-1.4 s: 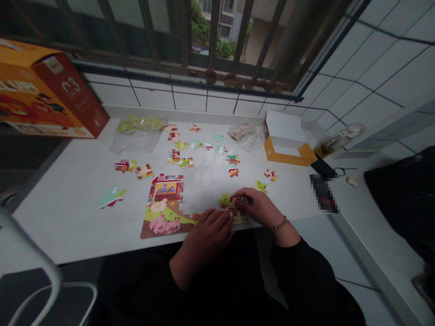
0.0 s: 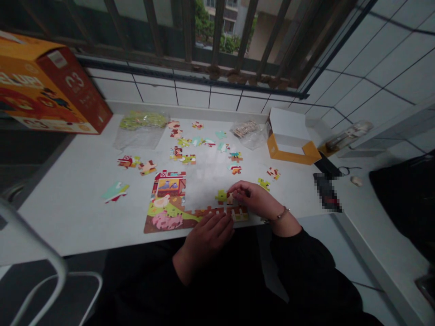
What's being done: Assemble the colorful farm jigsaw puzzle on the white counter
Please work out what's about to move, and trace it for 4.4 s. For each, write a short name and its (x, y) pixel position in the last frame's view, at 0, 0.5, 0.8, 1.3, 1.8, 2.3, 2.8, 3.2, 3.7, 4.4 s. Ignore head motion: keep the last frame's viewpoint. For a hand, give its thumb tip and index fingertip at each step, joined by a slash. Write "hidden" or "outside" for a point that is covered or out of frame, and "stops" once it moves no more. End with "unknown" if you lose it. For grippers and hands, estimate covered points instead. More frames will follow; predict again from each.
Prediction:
green and pink puzzle piece: (224, 197) (207, 201) stops
cow rump puzzle piece: (273, 173) (273, 173) (273, 173) (273, 172) (260, 178) (237, 198) (275, 174) stops
left hand: (231, 231)/(234, 224) (225, 230)/(227, 223) (219, 225)/(217, 212) (220, 225)/(218, 211) (219, 225)/(218, 211) (218, 223)/(218, 212) (218, 224)/(216, 213) (218, 225)/(217, 214) (218, 228)/(216, 218) (219, 232)/(219, 213)
right hand: (233, 195)/(229, 194) (218, 198)/(212, 200) (218, 201)/(212, 202) (275, 174)/(275, 170) (264, 184)/(259, 177) (243, 206)/(234, 203) (279, 178)/(276, 174) (263, 181)/(263, 177) (174, 177)/(179, 175) (154, 170)/(147, 165)

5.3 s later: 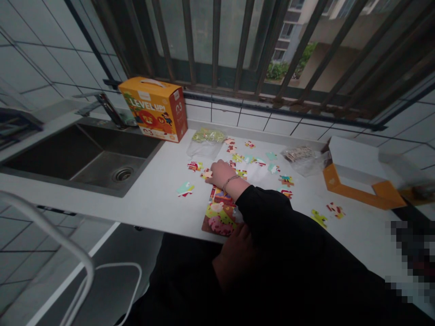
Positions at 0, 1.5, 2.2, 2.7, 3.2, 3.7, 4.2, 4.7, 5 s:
cow rump puzzle piece: (335, 210) (335, 210) (336, 205) (310, 204) (286, 209) stops
cow legs puzzle piece: (207, 175) (292, 221) stops
left hand: (266, 251)/(268, 236) (266, 240)/(268, 230) stops
right hand: (207, 181)/(213, 172) (289, 226)/(284, 214) (337, 211)/(342, 201) (312, 211)/(309, 203) (291, 218)/(282, 213) (293, 218)/(285, 215) (290, 223)/(280, 215) (278, 233)/(278, 212) (306, 222)/(302, 210)

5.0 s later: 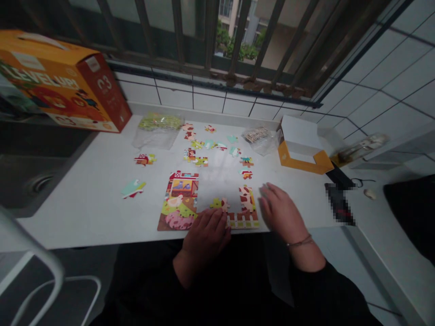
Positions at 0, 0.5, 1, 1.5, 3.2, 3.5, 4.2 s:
left hand: (226, 227)/(228, 217) (225, 225)/(225, 216) (145, 169)/(150, 161) (186, 167)/(193, 160) (177, 165)/(179, 163) stops
right hand: (262, 200)/(259, 190) (280, 198)/(277, 190) (280, 196)/(279, 191) (280, 196)/(279, 191) (180, 137)/(192, 135) unknown

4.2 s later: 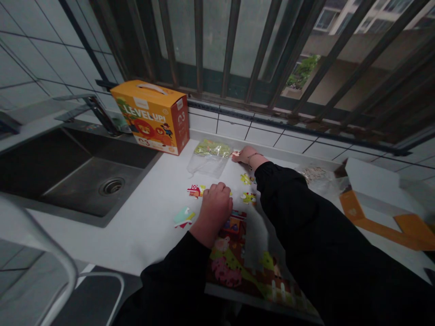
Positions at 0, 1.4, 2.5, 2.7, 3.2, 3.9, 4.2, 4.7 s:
pink cow belly puzzle piece: (236, 155) (263, 251) (304, 264) (291, 263) stops
spotted cow back puzzle piece: hidden (369, 278) (384, 294) (384, 294) (384, 294) (384, 294) (370, 285) (374, 288)
left hand: (230, 199)/(229, 196) (275, 242)/(270, 243) (284, 282)/(286, 277) (285, 282)/(287, 278) (283, 284)/(293, 277) stops
right hand: (233, 160)/(239, 159) (344, 268)/(341, 257) (316, 271)/(313, 268) (304, 270)/(304, 269) (303, 269)/(305, 273) (310, 286)/(299, 276) (353, 277)/(354, 269) (354, 279)/(352, 273)

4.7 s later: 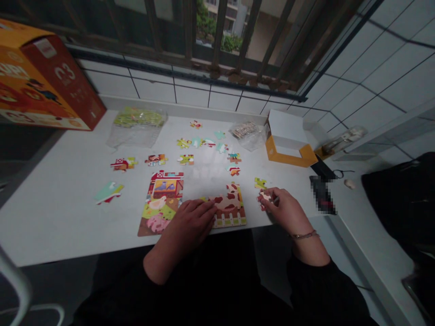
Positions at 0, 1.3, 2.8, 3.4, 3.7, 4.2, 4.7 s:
spotted cow back puzzle piece: (266, 197) (221, 190) (220, 191) (218, 192) (216, 191) (208, 188) (208, 188)
left hand: (211, 219)/(219, 212) (210, 219)/(218, 212) (211, 219)/(218, 212) (215, 228)/(218, 212) (215, 230)/(215, 214) (202, 228)/(204, 213) (200, 226)/(204, 213)
right hand: (263, 198)/(264, 195) (222, 188)/(226, 187) (225, 199)/(219, 197) (224, 201)/(217, 198) (220, 199)/(214, 198) (229, 202)/(224, 200) (258, 190)/(255, 188)

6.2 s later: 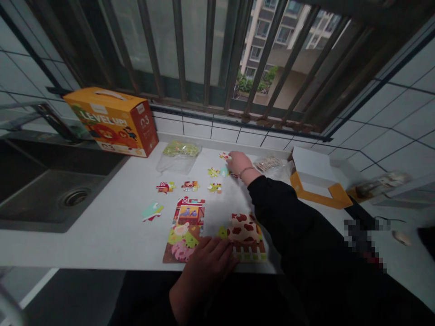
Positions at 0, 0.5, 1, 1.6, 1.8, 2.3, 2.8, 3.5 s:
cow head puzzle piece: (225, 157) (225, 159) (232, 167) (229, 213) (228, 214) stops
left hand: (235, 258)/(234, 251) (230, 258)/(230, 258) (232, 256)/(230, 256) (232, 253)/(231, 256) (232, 254)/(230, 256) (233, 250)/(233, 243) stops
right hand: (228, 160)/(229, 157) (224, 162)/(227, 158) (230, 166)/(233, 163) (226, 219)/(224, 213) (226, 219)/(222, 213) (223, 222)/(222, 210) (235, 207)/(232, 205) (235, 207)/(233, 207)

